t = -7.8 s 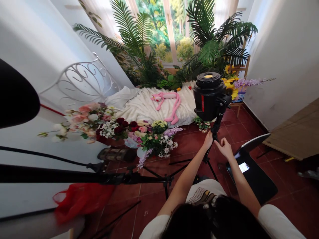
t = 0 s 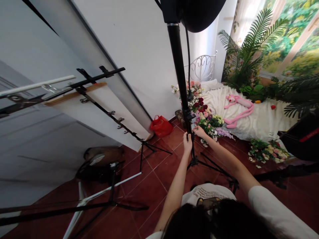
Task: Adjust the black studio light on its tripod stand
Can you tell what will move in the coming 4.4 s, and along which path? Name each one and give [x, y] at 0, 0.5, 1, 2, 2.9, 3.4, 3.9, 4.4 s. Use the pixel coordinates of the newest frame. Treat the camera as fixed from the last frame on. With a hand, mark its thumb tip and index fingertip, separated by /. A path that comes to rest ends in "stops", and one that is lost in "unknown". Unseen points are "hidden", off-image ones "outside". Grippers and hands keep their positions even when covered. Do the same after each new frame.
black LED studio light with red stripe: [303, 136] [303, 136] [303, 136] [303, 136] [318, 131] stops
black studio lamp with dome reflector: [198, 12] [197, 14] [198, 15] [189, 17] hidden hidden hidden hidden
right hand: [191, 128]/[193, 129] [195, 130]/[190, 133] [193, 128]/[193, 131] [238, 159]/[238, 158] [282, 187]/[284, 186] [278, 183]/[279, 194] [277, 181]/[281, 194] [279, 165]/[299, 165]

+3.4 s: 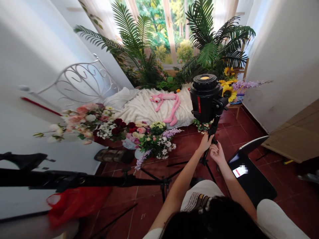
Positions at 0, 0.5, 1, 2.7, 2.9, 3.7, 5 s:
black LED studio light with red stripe: [206, 98] [208, 98] [207, 98] [215, 69] [215, 68] [217, 68] [212, 66]
left hand: [213, 134]/[213, 133] [213, 135]/[213, 134] [212, 136]/[214, 133] [212, 134]/[213, 131] [212, 134]/[213, 131] [213, 134]/[214, 131] [170, 172]/[172, 177]
right hand: [214, 142]/[219, 148] [213, 142]/[219, 147] [206, 133]/[213, 124] [215, 140]/[217, 146] [216, 139]/[218, 148] [210, 142]/[219, 147] [200, 148]/[205, 155]

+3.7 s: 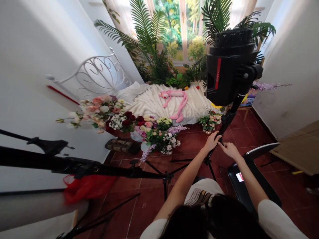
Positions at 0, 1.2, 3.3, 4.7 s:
left hand: [220, 136]/[221, 133] [174, 169]/[176, 174] [126, 170]/[131, 165] [125, 172]/[129, 166]
right hand: [217, 143]/[225, 150] [207, 149]/[210, 156] [124, 168]/[134, 162] [38, 196]/[44, 174]

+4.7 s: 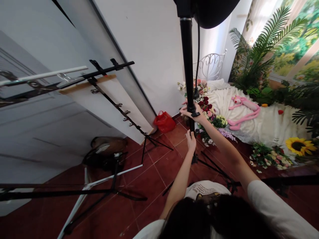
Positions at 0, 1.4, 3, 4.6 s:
black studio lamp with dome reflector: [212, 11] [205, 40] [206, 39] [209, 71]
right hand: [179, 112]/[181, 105] [196, 135]/[196, 133] [195, 128]/[195, 134] [261, 189]/[258, 188]

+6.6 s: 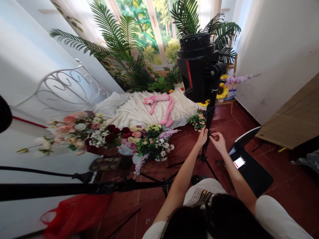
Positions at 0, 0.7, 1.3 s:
black LED studio light with red stripe: [199, 68] [201, 68] [199, 91]
right hand: [209, 136]/[213, 136] [199, 115]/[206, 108] [200, 129]/[204, 120]

